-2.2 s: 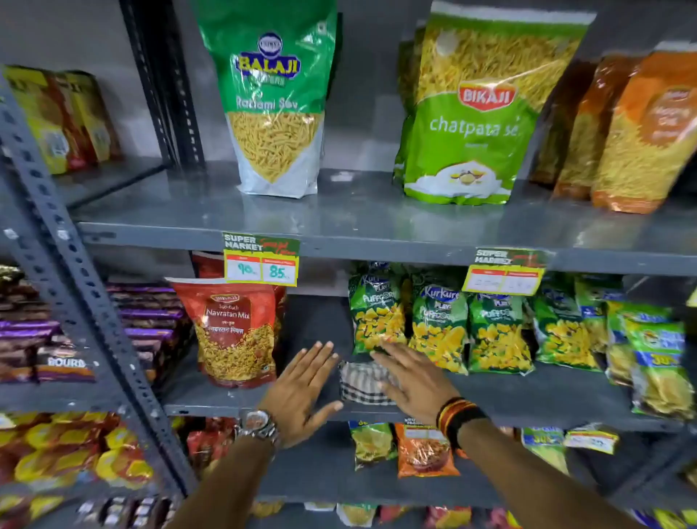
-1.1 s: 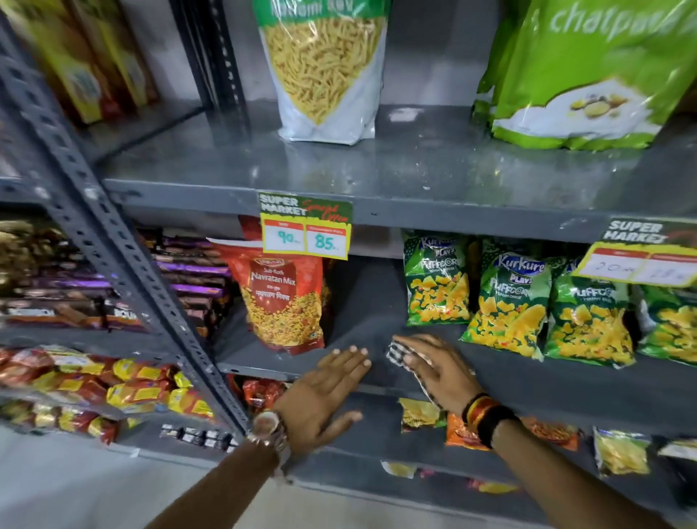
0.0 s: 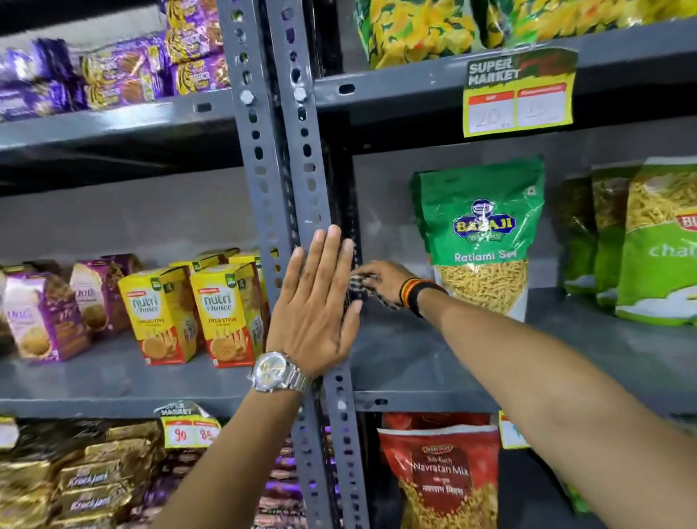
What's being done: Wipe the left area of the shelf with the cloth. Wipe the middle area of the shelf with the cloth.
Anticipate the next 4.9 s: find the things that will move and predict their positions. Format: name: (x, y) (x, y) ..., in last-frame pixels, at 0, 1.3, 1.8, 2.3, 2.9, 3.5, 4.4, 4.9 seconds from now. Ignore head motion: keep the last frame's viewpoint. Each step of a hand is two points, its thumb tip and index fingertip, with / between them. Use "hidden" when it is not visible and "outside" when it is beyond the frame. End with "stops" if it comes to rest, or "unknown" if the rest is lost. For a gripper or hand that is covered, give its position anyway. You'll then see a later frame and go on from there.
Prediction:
black and white checkered cloth: (367, 286) (365, 301) (376, 303) (396, 350) (380, 370) (464, 379) (513, 330) (542, 366)
left hand: (354, 295)/(340, 240) (358, 296)/(340, 241) (359, 295)/(342, 240) (358, 296)/(344, 241) (357, 297)/(344, 242) (356, 296)/(342, 240) (388, 327)/(363, 272) (480, 400)/(438, 340)
right hand: (367, 282)/(352, 278) (368, 300)/(353, 297) (385, 298)/(361, 299) (410, 349)/(388, 346) (389, 368)/(366, 365) (485, 376)/(454, 373) (508, 325)/(482, 319) (549, 364)/(520, 356)

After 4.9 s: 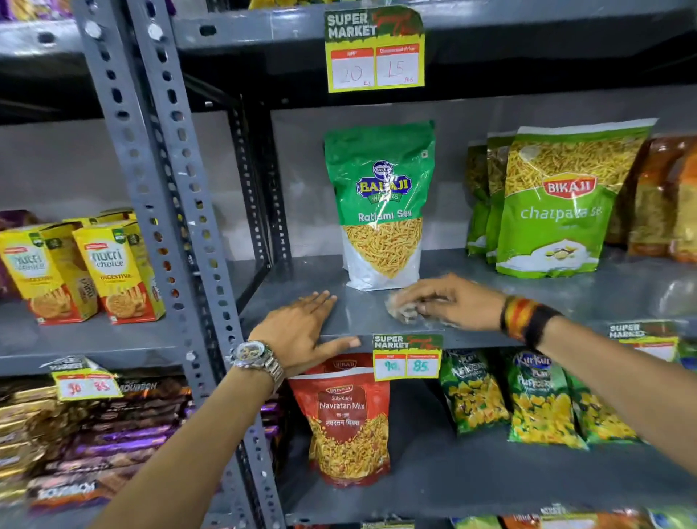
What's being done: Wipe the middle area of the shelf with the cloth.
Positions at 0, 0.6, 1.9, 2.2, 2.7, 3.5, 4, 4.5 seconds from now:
black and white checkered cloth: (409, 311) (401, 298) (461, 254) (430, 245) (422, 255) (447, 299) (470, 322) (510, 285)
left hand: (354, 341)/(334, 293) (355, 341)/(333, 293) (412, 336)/(390, 292) (407, 328)/(392, 285) (407, 330)/(391, 292) stops
right hand: (417, 309)/(395, 304) (410, 294)/(388, 293) (471, 247)/(453, 244) (435, 241)/(422, 242) (429, 254)/(414, 253) (450, 297)/(428, 293) (477, 314)/(454, 310) (506, 282)/(481, 275)

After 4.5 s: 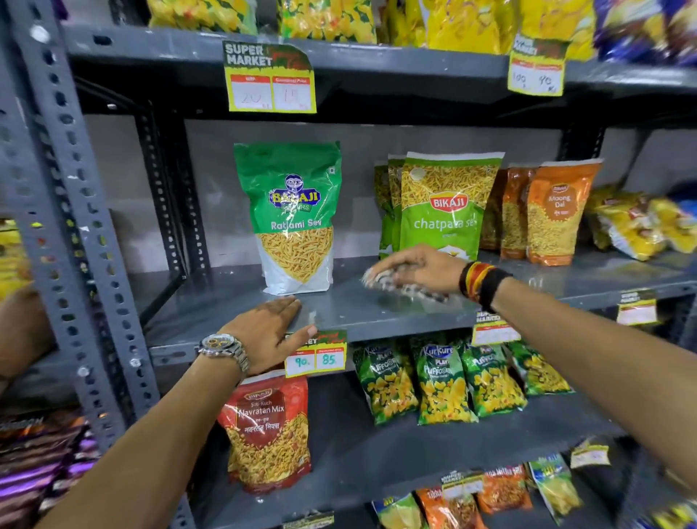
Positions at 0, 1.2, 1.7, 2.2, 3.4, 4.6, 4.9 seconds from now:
black and white checkered cloth: (396, 282) (448, 299) (470, 268) (504, 307) (345, 259) (438, 281) (409, 270)
left hand: (313, 328)/(299, 298) (385, 324)/(352, 294) (452, 310)/(419, 277) (461, 314)/(420, 285) (356, 324)/(324, 288) (363, 324)/(324, 294) (362, 325)/(324, 294)
right hand: (393, 280)/(374, 276) (458, 296)/(442, 296) (475, 262)/(456, 263) (513, 300)/(498, 302) (350, 256)/(336, 256) (447, 273)/(430, 274) (417, 265)/(401, 266)

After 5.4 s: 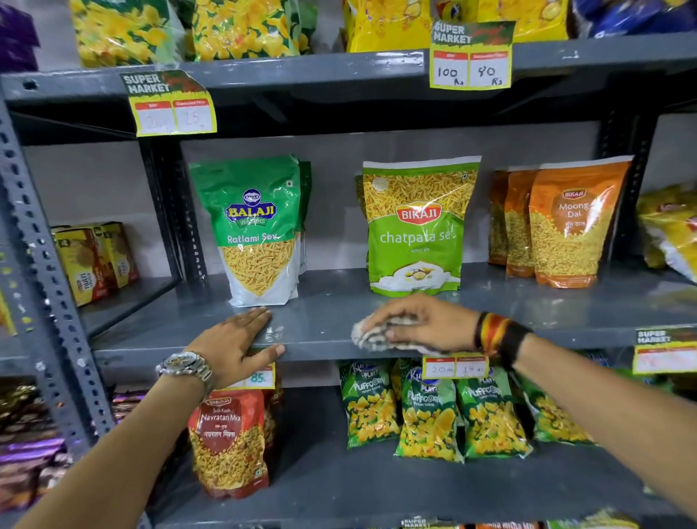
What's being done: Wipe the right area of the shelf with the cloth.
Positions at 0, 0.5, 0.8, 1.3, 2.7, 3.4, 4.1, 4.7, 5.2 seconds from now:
black and white checkered cloth: (387, 335) (476, 292) (469, 292) (432, 298) (447, 300) (522, 272) (451, 261) (509, 273) (545, 325)
left hand: (279, 344)/(268, 308) (414, 339)/(393, 299) (441, 343)/(415, 299) (439, 342)/(395, 302) (441, 343)/(402, 302) (490, 334)/(456, 296) (491, 334)/(463, 292) (488, 336)/(458, 297) (491, 337)/(458, 298)
right hand: (390, 333)/(372, 324) (476, 291)/(456, 283) (467, 285)/(451, 282) (432, 296)/(417, 293) (451, 301)/(439, 295) (524, 272)/(508, 265) (456, 262)/(447, 262) (511, 271)/(495, 266) (557, 325)/(538, 321)

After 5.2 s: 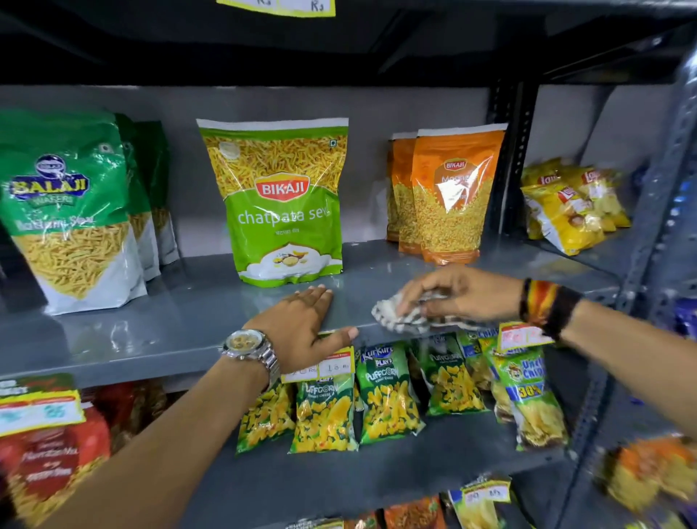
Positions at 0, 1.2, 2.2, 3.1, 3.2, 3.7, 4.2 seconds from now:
black and white checkered cloth: (409, 314) (396, 265) (557, 245) (537, 238) (521, 242) (519, 269) (505, 237)
left hand: (353, 332)/(331, 286) (430, 321)/(390, 278) (479, 306)/(428, 270) (478, 310)/(450, 269) stops
right hand: (421, 313)/(402, 310) (398, 263)/(384, 259) (566, 240)/(544, 237) (548, 236)/(529, 231) (532, 242)/(518, 236) (522, 268)/(501, 263) (508, 229)/(499, 228)

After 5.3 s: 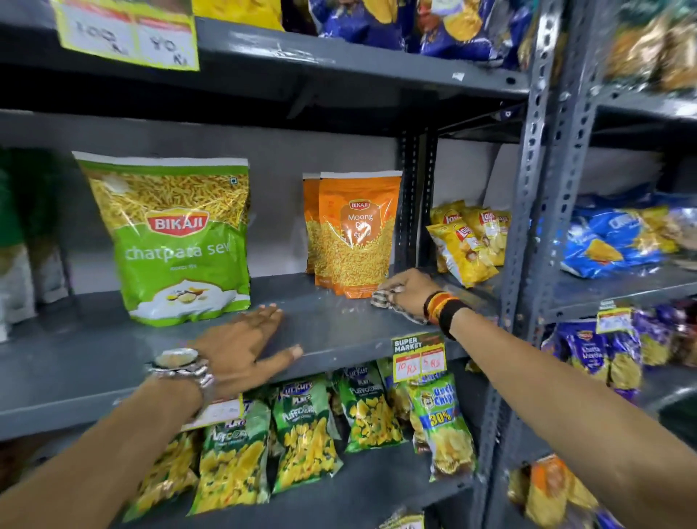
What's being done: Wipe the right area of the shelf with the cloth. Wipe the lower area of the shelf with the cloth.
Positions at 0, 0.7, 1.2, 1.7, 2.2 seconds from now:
black and white checkered cloth: (390, 300) (356, 306) (312, 333) (309, 482) (289, 527)
left hand: (299, 352)/(285, 306) (238, 373)/(230, 324) (234, 377)/(227, 329) outside/(186, 498) outside
right hand: (394, 295)/(380, 291) (355, 307)/(343, 299) (310, 332)/(298, 321) (312, 478)/(298, 474) outside/(274, 513)

